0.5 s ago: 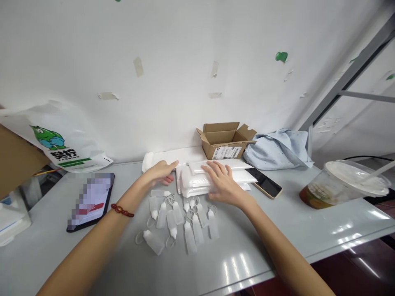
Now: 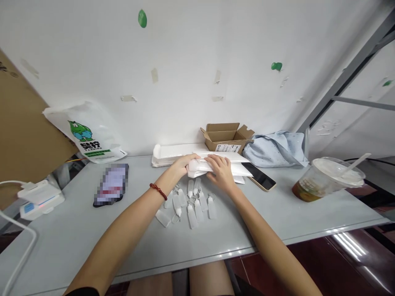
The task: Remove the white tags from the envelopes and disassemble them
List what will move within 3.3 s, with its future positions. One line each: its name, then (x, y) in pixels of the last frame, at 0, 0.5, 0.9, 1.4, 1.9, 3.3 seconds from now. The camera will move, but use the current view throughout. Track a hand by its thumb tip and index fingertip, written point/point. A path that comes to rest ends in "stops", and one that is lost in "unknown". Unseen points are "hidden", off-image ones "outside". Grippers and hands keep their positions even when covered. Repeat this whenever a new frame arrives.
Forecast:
stack of white bubble envelopes: (216, 166) (214, 148) (206, 149) (179, 140) (188, 155) (169, 153)
left hand: (202, 157)/(201, 155) (183, 152)/(192, 151) (183, 161)/(185, 158) (192, 166)/(173, 142) (192, 171)/(177, 160) (178, 165)/(174, 152)
right hand: (210, 173)/(205, 159) (224, 161)/(224, 148) (218, 158)/(206, 147) (182, 158)/(184, 140) (193, 177)/(183, 163) (184, 176)/(183, 153)

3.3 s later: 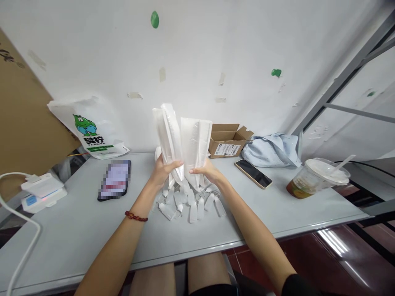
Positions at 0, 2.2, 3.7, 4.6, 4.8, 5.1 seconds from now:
stack of white bubble envelopes: (182, 148) (188, 157) (212, 141) (214, 140) (212, 141) (210, 141)
white bubble envelope: hidden hidden hidden (165, 129) (146, 115) (150, 122)
left hand: (184, 162)/(179, 149) (193, 168)/(188, 163) unknown
right hand: (190, 172)/(187, 151) (201, 176)/(197, 169) (215, 155)/(217, 156) stops

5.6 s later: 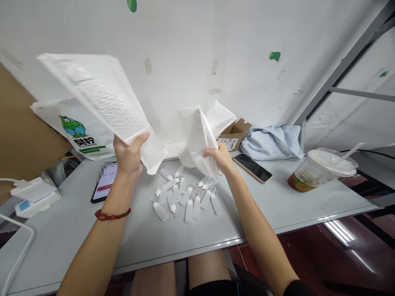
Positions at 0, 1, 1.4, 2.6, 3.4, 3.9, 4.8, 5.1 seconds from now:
stack of white bubble envelopes: (202, 138) (208, 138) (205, 133) (187, 144) (158, 134) (151, 140) stops
white bubble envelope: (111, 107) (166, 125) (181, 131) hidden hidden hidden hidden hidden
white bubble envelope: hidden hidden hidden hidden (204, 138) (212, 136) (228, 131) (224, 130)
left hand: (154, 134)/(144, 129) (196, 151)/(196, 131) (182, 144)/(182, 140) unknown
right hand: (206, 152)/(210, 152) (211, 153)/(209, 147) (215, 153)/(209, 143) (187, 156)/(191, 133) (197, 146)/(199, 133) unknown

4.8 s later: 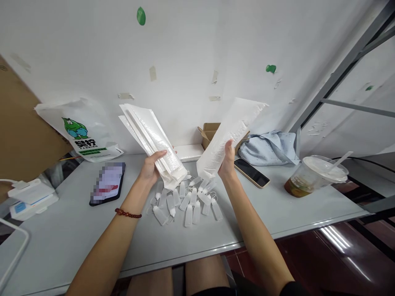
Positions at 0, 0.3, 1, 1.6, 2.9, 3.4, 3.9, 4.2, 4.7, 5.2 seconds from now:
stack of white bubble envelopes: (154, 144) (154, 144) (155, 144) (153, 142) (185, 148) (185, 159) (192, 158) (196, 157) (194, 144) (182, 159)
white bubble envelope: (228, 137) (225, 136) (237, 133) (227, 133) hidden hidden hidden hidden hidden hidden
left hand: (168, 151)/(172, 148) (168, 151)/(172, 148) (168, 151)/(173, 148) (168, 151)/(172, 147) (191, 160)/(188, 148) (176, 149)/(179, 147) (185, 167)/(187, 153) (189, 170)/(188, 156) (176, 159)/(171, 151) (162, 169)/(160, 161)
right hand: (227, 140)/(220, 133) (215, 140)/(218, 136) (222, 138)/(225, 134) (211, 144)/(214, 136) unknown

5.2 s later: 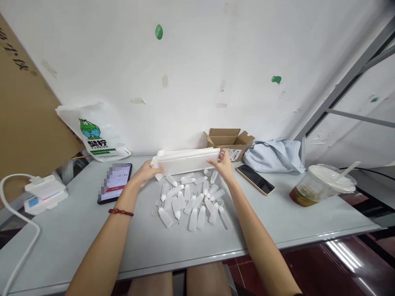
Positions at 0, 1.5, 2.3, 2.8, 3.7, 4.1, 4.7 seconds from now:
stack of white bubble envelopes: (188, 162) (180, 165) (181, 162) (185, 158) (184, 158) (180, 156) (177, 162)
left hand: (168, 171)/(166, 164) (144, 148)/(155, 154) (139, 150)/(155, 151) (158, 155)/(155, 147) (158, 155)/(155, 153) (156, 154)/(154, 153) (162, 164)/(158, 165)
right hand: (208, 160)/(216, 149) (202, 168)/(200, 164) (203, 162)/(202, 158) (206, 160)/(206, 153) (208, 157)/(208, 153) (208, 156)/(208, 153) (208, 154)/(212, 155)

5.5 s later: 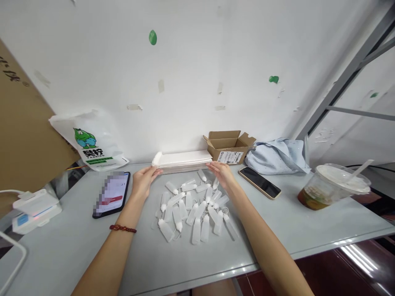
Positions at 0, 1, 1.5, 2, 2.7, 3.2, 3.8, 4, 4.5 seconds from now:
pile of white plastic tags: (194, 206) (194, 206) (194, 206) (194, 206) (203, 204) (225, 184) (225, 182) (224, 181) (220, 181)

